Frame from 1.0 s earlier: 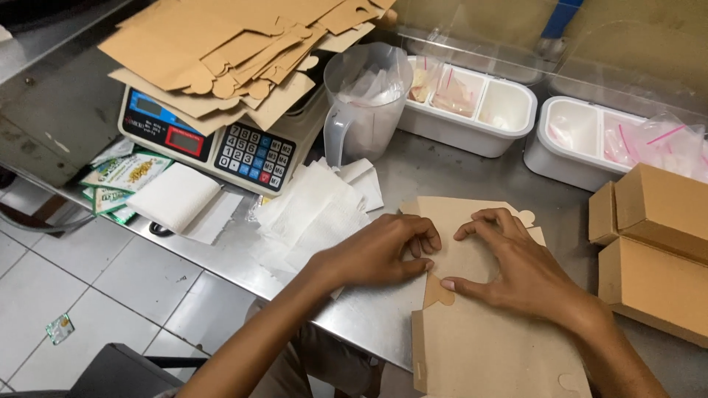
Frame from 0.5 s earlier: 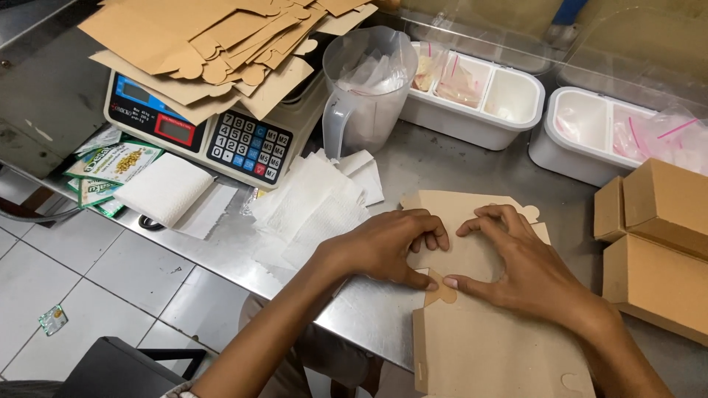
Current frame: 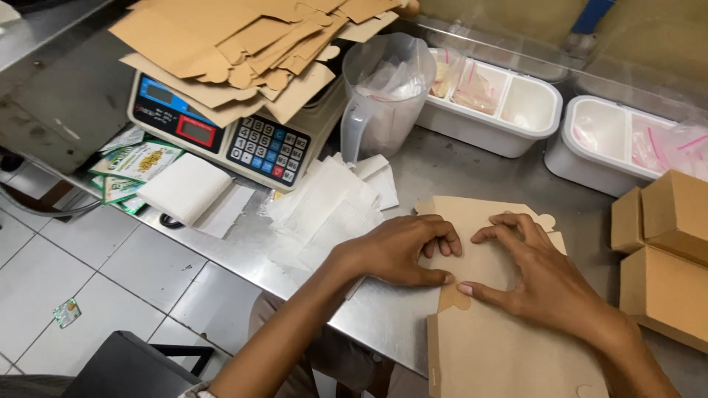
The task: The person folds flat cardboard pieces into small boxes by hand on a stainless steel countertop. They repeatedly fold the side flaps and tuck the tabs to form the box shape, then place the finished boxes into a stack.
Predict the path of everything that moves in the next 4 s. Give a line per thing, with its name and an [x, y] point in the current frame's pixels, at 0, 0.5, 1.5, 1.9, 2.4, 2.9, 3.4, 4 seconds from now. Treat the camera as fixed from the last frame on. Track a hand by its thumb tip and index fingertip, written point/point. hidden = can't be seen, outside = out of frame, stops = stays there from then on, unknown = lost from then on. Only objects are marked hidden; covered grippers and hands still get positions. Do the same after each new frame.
brown cardboard box blank: [503, 312] [503, 306] [510, 314] [510, 307] [508, 311] [506, 311] [497, 322] [507, 270]
left hand: [447, 283]/[455, 256] [444, 300]/[460, 258] [445, 310]/[457, 258] [445, 281]/[459, 261] [441, 314]/[462, 263] [435, 300]/[453, 282] [455, 268]/[464, 259] [422, 233]/[420, 235]
right hand: [465, 292]/[473, 244] [463, 291]/[470, 243] [471, 292]/[475, 245] [464, 289]/[472, 243] [463, 290]/[473, 247] [542, 270]/[503, 259] [571, 308]/[562, 312] [620, 240]/[592, 225]

